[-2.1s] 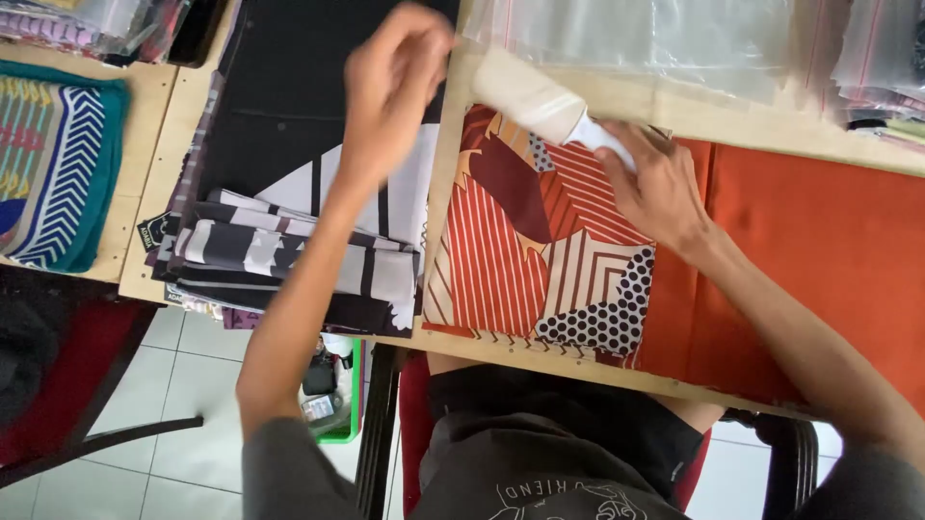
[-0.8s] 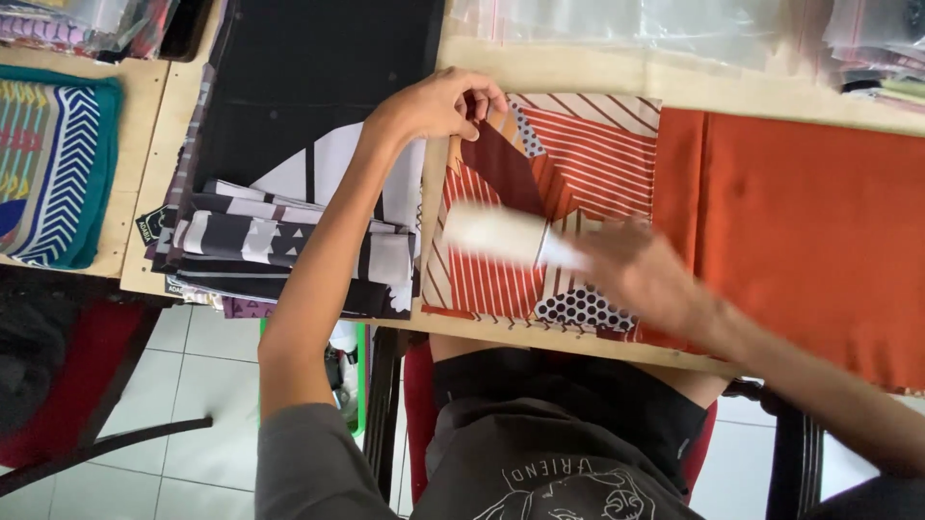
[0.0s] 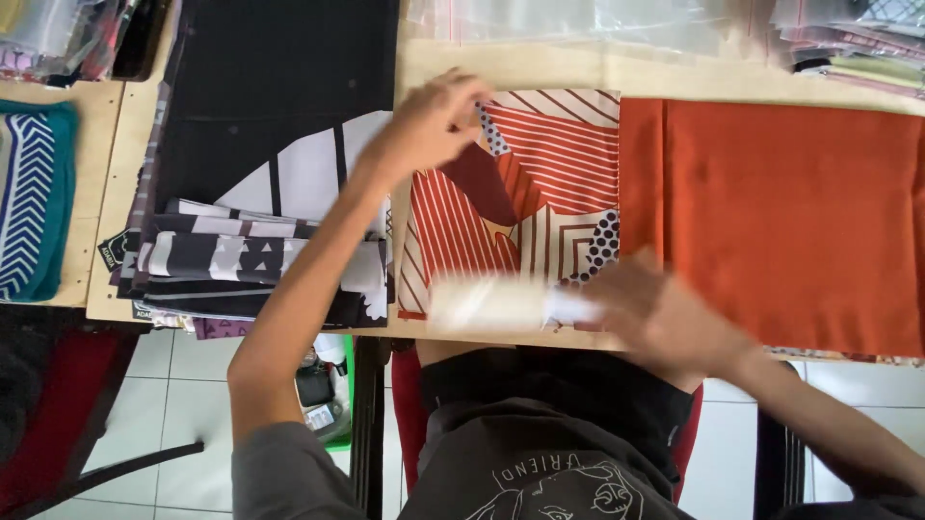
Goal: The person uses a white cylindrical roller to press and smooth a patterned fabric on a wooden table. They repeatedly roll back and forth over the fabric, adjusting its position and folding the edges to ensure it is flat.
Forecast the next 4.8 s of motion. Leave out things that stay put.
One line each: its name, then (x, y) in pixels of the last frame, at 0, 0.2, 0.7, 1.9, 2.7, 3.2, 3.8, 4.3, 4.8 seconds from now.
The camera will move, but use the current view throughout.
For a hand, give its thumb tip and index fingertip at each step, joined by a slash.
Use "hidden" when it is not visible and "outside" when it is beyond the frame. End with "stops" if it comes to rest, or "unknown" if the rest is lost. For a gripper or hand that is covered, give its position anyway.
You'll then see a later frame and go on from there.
white lint roller: (506, 303) (560, 210) (582, 243) (562, 103) (587, 193) (576, 170) (577, 174) (589, 123) (577, 68)
left hand: (479, 133)/(492, 106) (541, 150)/(555, 124) (538, 150)/(557, 114) (484, 135)/(475, 84) (609, 351)/(642, 290) (613, 352)/(645, 291) (612, 352)/(645, 289) (612, 351)/(640, 294) (603, 345)/(640, 289)
right hand: (587, 327)/(580, 302) (619, 244)/(612, 212) (641, 279)/(637, 249) (581, 195)/(556, 195) (642, 207)/(638, 179) (632, 177)/(624, 152) (631, 178)/(626, 160) (641, 144)/(644, 124) (627, 115)/(629, 94)

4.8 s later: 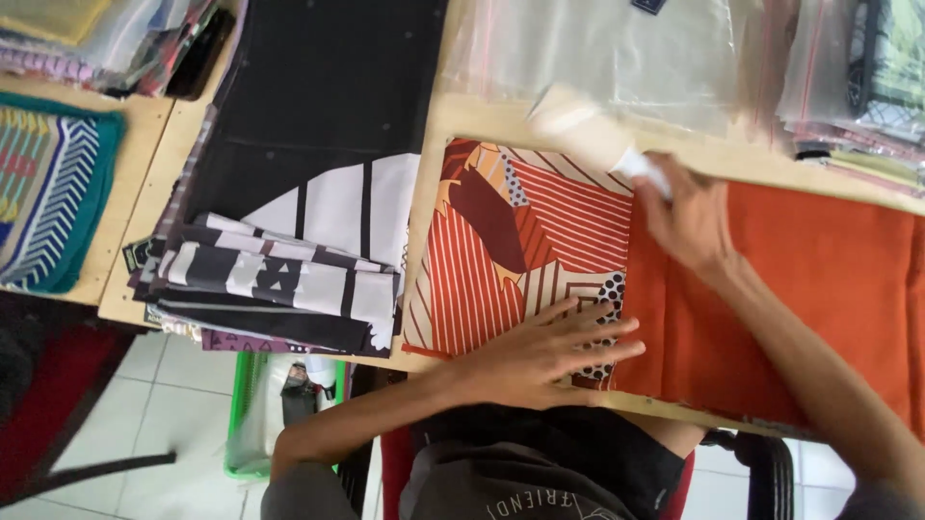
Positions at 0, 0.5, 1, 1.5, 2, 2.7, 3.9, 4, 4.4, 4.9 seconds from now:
white lint roller: (596, 137) (494, 134) (492, 161) (818, 16) (866, 5) (848, 50) (585, 72) (582, 74) (580, 77) (580, 88)
clear plastic zip bag: (601, 58) (601, 58) (601, 58) (601, 58) (631, 48) (616, 117) (521, 239) (520, 240) (524, 246) (524, 252)
left hand: (599, 403)/(640, 352) (546, 361)/(573, 309) (546, 358)/(572, 309) (570, 141)/(590, 93) (573, 79)/(573, 87) (528, 60)/(532, 75) (407, 167)/(443, 143) (412, 167)/(449, 143) (444, 156)/(466, 150) (451, 174)/(442, 134)
right hand: (638, 184)/(642, 166) (538, 151)/(539, 138) (532, 182)/(541, 161) (777, 64)/(777, 78) (809, 62)/(812, 52) (791, 70)/(795, 86) (600, 135)/(604, 135) (601, 125)/(604, 123) (602, 125)/(603, 114) (597, 127)/(615, 139)

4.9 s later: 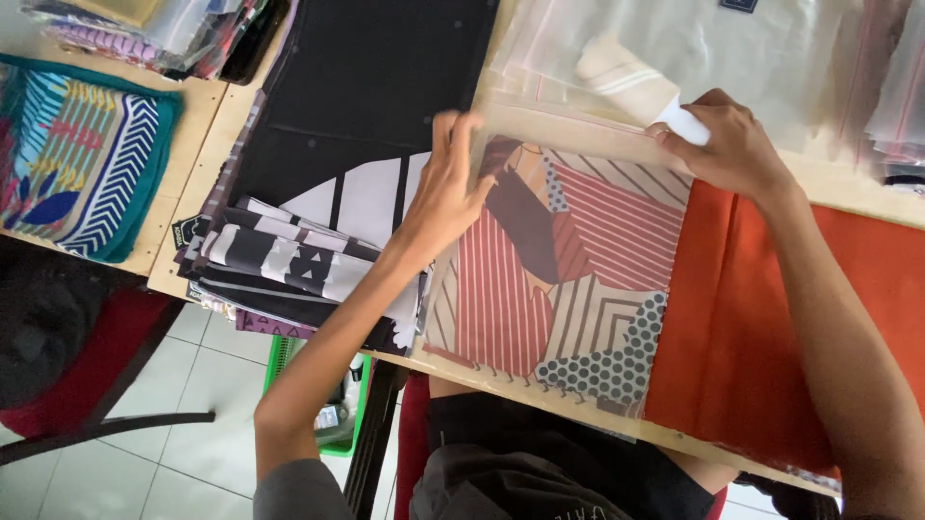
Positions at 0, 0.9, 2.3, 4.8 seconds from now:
white lint roller: (640, 88) (670, 72) (715, 90) hidden
clear plastic zip bag: (561, 263) (564, 265) (562, 257) (669, 52)
left hand: (490, 174)/(483, 134) (480, 216)/(483, 196) (478, 210)/(483, 190) (519, 256)/(519, 214)
right hand: (656, 133)/(675, 146) (693, 123)/(699, 127) (715, 137)/(698, 126) unknown

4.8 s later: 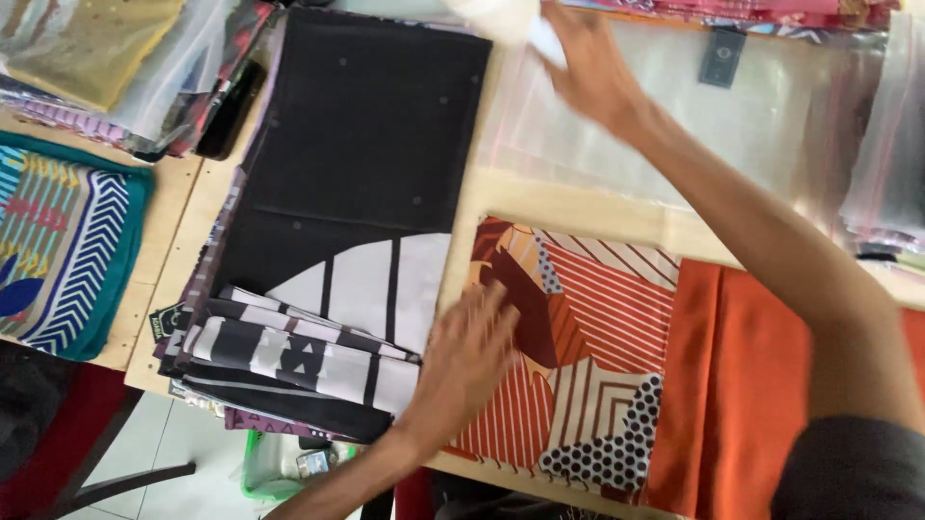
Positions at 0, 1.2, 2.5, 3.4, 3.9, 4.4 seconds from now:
white lint roller: hidden (452, 272) (391, 210) (800, 199) (798, 246) (818, 250)
orange patterned fabric: (694, 378) (706, 378) (741, 450) (883, 469) (870, 438) (907, 471)
left hand: (519, 357)/(516, 311) (473, 386)/(446, 354) (433, 493)/(451, 493) outside outside outside

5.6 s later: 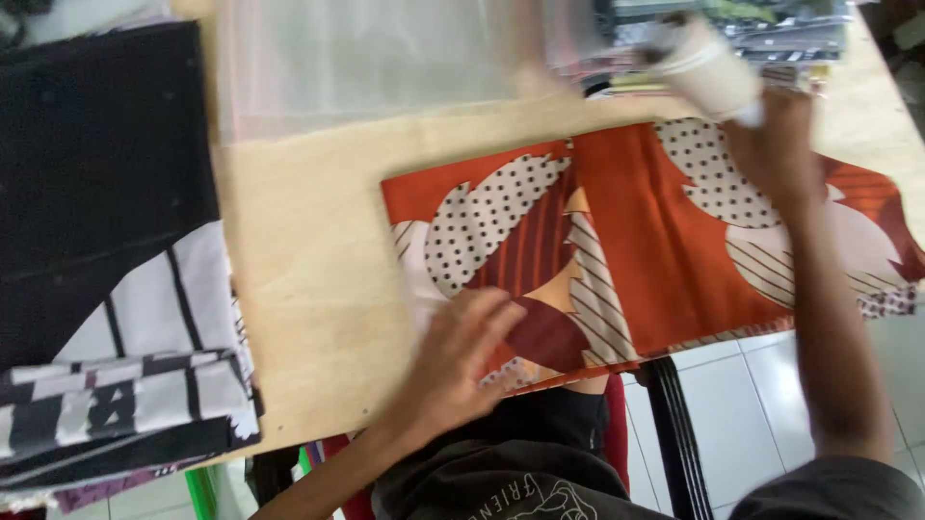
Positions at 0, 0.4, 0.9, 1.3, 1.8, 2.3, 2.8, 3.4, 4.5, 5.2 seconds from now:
white lint roller: (708, 72) (891, 120) outside outside outside outside outside outside (845, 284) (874, 118)
orange patterned fabric: (643, 248) (649, 256) (720, 232) (749, 222) (692, 251) (696, 237) (665, 238) (655, 243) (673, 232) (667, 236)
left hand: (528, 368)/(519, 309) (629, 195)/(621, 140) (795, 123)/(721, 125) (838, 163)/(784, 162) (826, 213)/(859, 182) (874, 93)/(883, 92) (792, 98)/(852, 77) (793, 100)/(852, 72) (700, 325)/(704, 343) (721, 338)/(711, 347)
right hand: (729, 116)/(733, 121) (879, 168)/(901, 185) (918, 192)/(902, 175) outside outside/(918, 264) outside outside outside (847, 343)/(860, 358) (852, 185)/(864, 185)

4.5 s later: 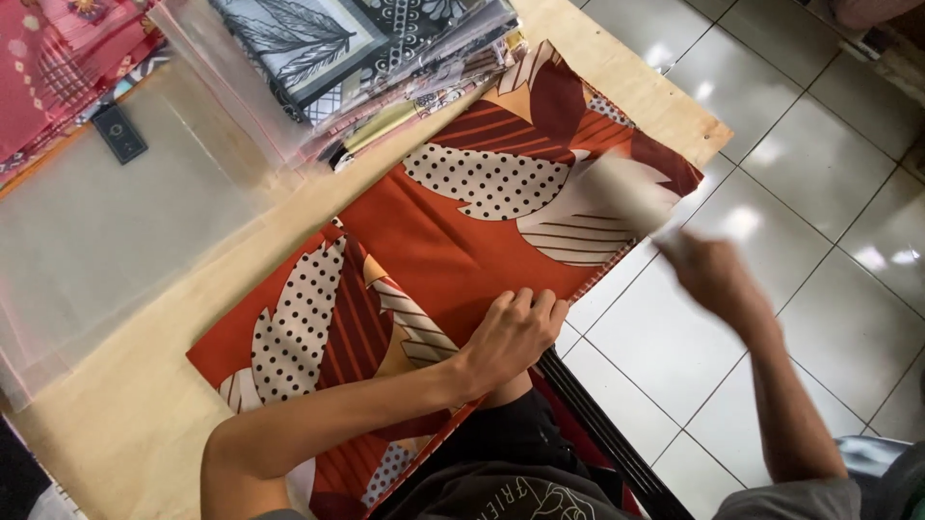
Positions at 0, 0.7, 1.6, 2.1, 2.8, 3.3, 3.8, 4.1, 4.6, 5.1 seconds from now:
white lint roller: (633, 199) (571, 56) (226, 370) (184, 421) (95, 491) (105, 493) (106, 395) (172, 490) (45, 419) outside
orange patterned fabric: (448, 257) (448, 258) (446, 291) (408, 316) (352, 361) (332, 384) stops
left hand: (532, 309)/(541, 325) (546, 317)/(543, 330) outside/(377, 503) outside outside outside outside/(322, 499) outside/(326, 495) outside/(255, 477) (132, 403)/(171, 364)
right hand: (659, 249)/(678, 253) (591, 116)/(602, 109) (280, 323)/(241, 327) (219, 371)/(201, 382) (132, 418)/(132, 433) (160, 462)/(142, 458) (158, 385)/(161, 361) (198, 454)/(200, 429) (138, 405)/(116, 393) (258, 489)/(255, 476)

